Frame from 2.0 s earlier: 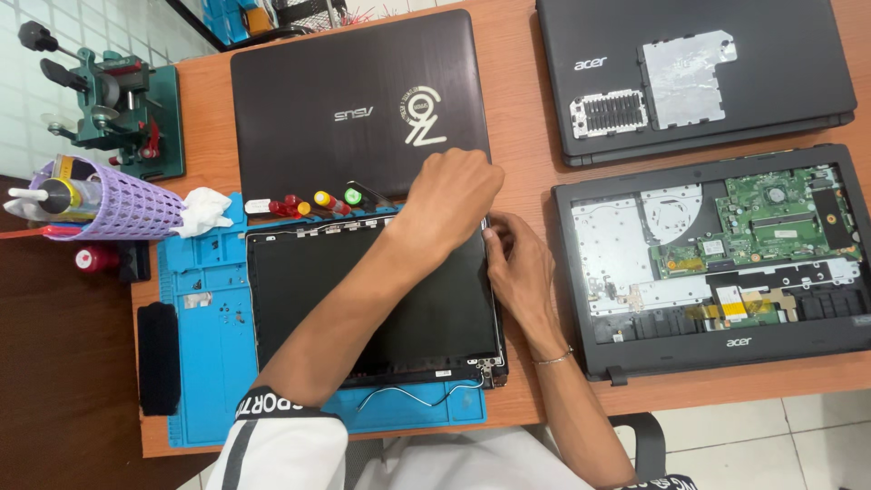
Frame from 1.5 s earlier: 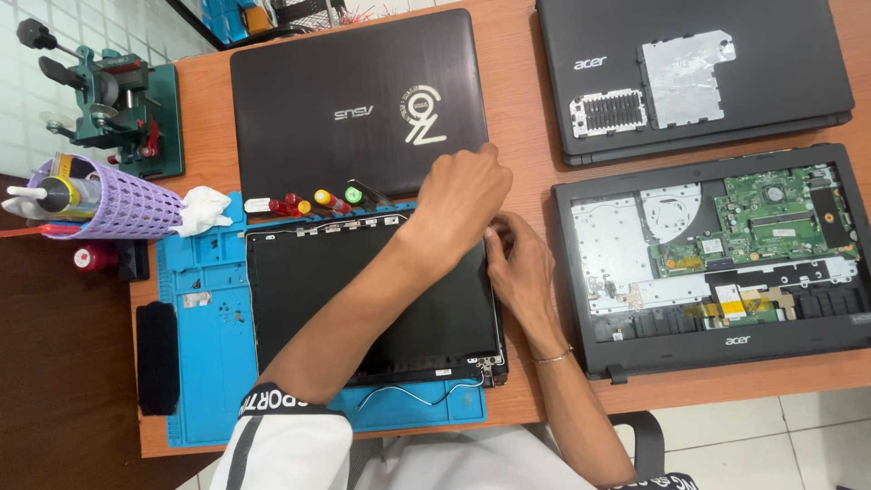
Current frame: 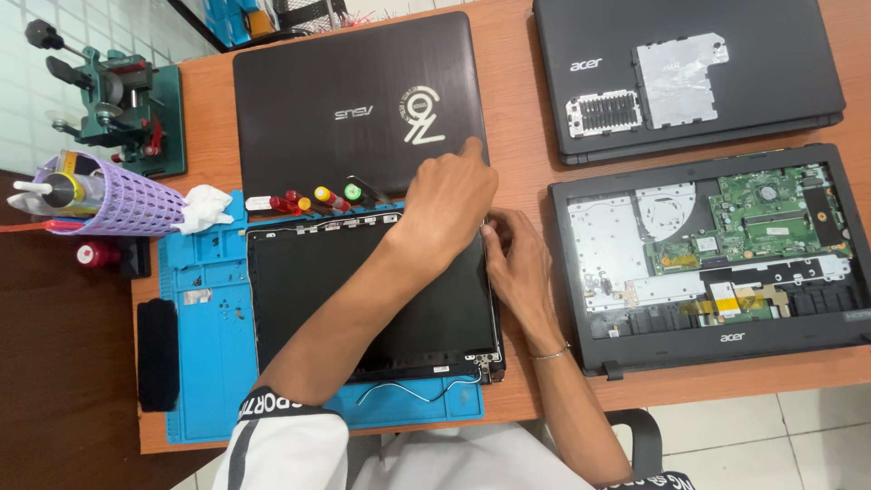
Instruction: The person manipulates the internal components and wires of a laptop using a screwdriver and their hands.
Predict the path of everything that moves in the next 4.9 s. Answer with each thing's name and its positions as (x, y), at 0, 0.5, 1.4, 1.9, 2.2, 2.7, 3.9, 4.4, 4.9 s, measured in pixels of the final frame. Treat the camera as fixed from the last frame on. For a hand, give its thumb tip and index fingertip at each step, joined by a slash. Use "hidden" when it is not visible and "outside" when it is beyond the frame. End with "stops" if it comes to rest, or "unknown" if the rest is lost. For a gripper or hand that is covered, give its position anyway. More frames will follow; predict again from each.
lime green precision screwdriver: hidden hidden (224, 322) (164, 397) (172, 401) (177, 407) (300, 387) hidden hidden
left hand: (464, 207)/(465, 188) (458, 196)/(458, 190) (214, 336)/(208, 331) (156, 411)/(152, 410) (164, 415)/(161, 411) (169, 421)/(167, 416) (300, 394)/(288, 390) (447, 399)/(435, 395) (456, 395)/(447, 399)
right hand: (484, 224)/(487, 210) (485, 225)/(488, 207) (327, 319)/(319, 287) (258, 374)/(237, 339) (246, 385)/(219, 354) (242, 399)/(220, 368) (422, 353)/(414, 341) (502, 374)/(502, 345) (502, 389)/(502, 345)

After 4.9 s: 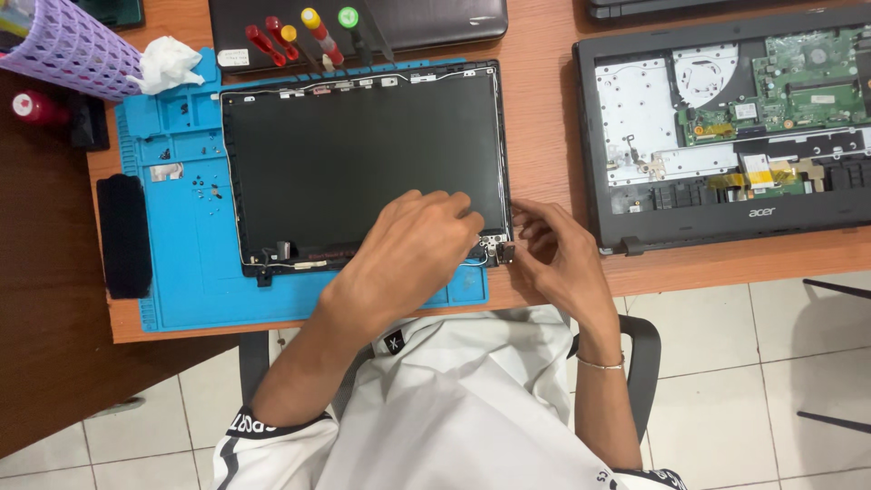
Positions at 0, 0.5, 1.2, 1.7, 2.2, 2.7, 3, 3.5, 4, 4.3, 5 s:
left hand: (468, 238)/(458, 243) (482, 244)/(489, 238) (472, 243)/(475, 250) (484, 250)/(484, 257) (473, 253)/(473, 259) (484, 262)/(498, 256) (484, 264)/(497, 259) (498, 262)/(502, 262) stops
right hand: (511, 249)/(513, 202) (514, 235)/(517, 212) (510, 274)/(518, 251) (519, 277)/(519, 264) (520, 278)/(524, 273) (514, 277)/(517, 250) stops

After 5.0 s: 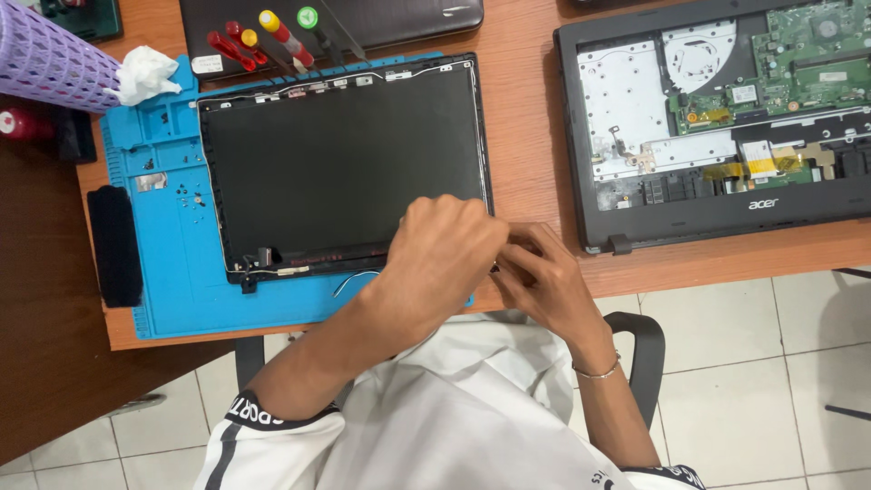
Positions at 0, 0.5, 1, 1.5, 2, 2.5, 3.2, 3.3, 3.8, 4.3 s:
lime green precision screwdriver: hidden hidden hidden hidden hidden hidden (206, 276) (169, 287) (143, 293) (144, 297)
left hand: (464, 265)/(471, 255) (447, 267)/(460, 256) (448, 261)/(467, 239) (442, 258)/(451, 244) (440, 261)/(447, 251) (423, 257)/(432, 251) (203, 291)/(194, 280) (167, 298)/(160, 288) (138, 303)/(140, 293) (137, 308)/(143, 299)
right hand: (494, 272)/(493, 246) (499, 269)/(491, 243) (495, 273)/(492, 246) (510, 266)/(490, 243) (510, 261)/(492, 239) (516, 256)/(489, 231) (313, 262)/(290, 232) (280, 271)/(255, 237) (199, 295)/(175, 248) (208, 287)/(188, 237)

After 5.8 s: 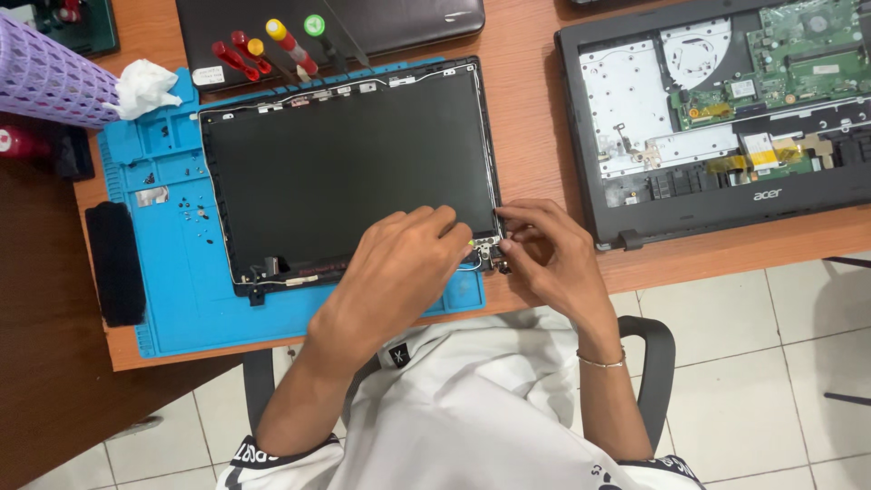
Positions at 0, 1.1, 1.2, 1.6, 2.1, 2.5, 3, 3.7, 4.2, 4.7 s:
left hand: (464, 248)/(450, 252) (465, 260)/(485, 241) (468, 270)/(485, 247) (472, 276)/(486, 252) (476, 268)/(488, 256) (486, 263)/(495, 260) (472, 262)/(487, 238) (480, 271)/(494, 255) (473, 271)/(495, 248) (462, 265)/(484, 235)

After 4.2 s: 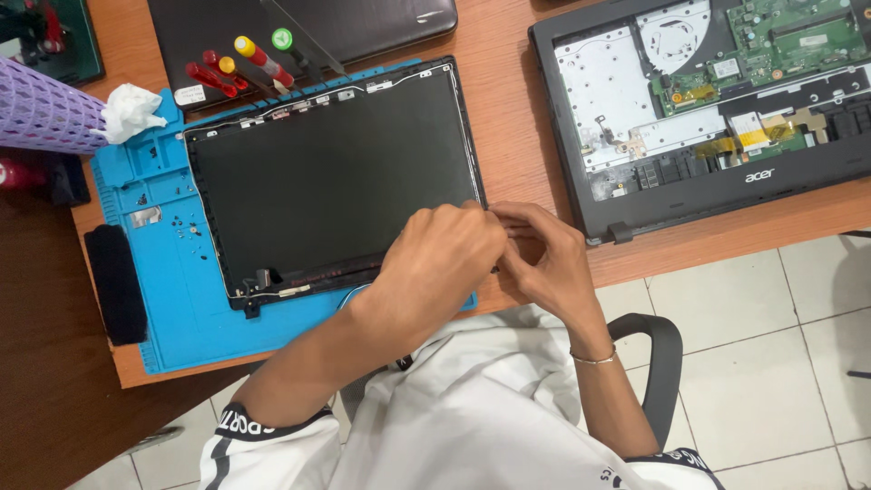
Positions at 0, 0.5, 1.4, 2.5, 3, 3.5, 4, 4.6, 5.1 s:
lime green precision screwdriver: hidden hidden hidden (307, 267) (137, 343) (152, 343) (149, 346) (290, 287) hidden
left hand: (454, 276)/(474, 252) (443, 270)/(462, 239) (432, 265)/(441, 254) (304, 279)/(289, 275) (132, 350)/(136, 345) (152, 346)/(150, 346) (148, 350)/(151, 347) (287, 295)/(281, 292) (421, 278)/(421, 279)
right hand: (500, 240)/(496, 209) (500, 243)/(495, 210) (503, 234)/(494, 215) (401, 247)/(386, 217) (241, 307)/(209, 274) (202, 335)/(176, 298) (217, 323)/(194, 285) (403, 243)/(397, 230) (486, 253)/(487, 217)

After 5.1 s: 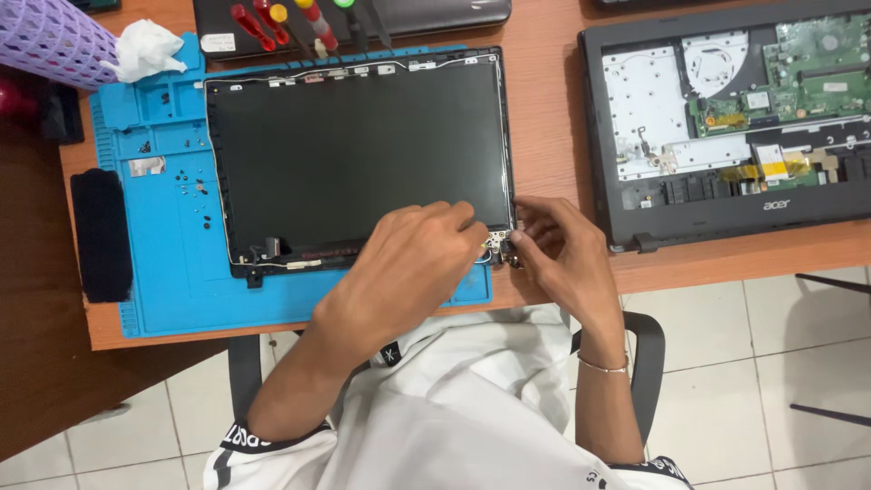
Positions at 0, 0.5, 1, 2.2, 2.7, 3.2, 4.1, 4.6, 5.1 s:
left hand: (459, 249)/(459, 250) (482, 265)/(494, 255) (484, 267)/(501, 249) (485, 266)/(498, 253) (500, 263)/(512, 249) (492, 262)/(503, 254) (486, 261)/(492, 254) (477, 260)/(490, 241) (489, 254)/(486, 247)
right hand: (513, 236)/(519, 200) (517, 238)/(523, 200) (524, 238)/(528, 200) (524, 246)/(526, 216) stops

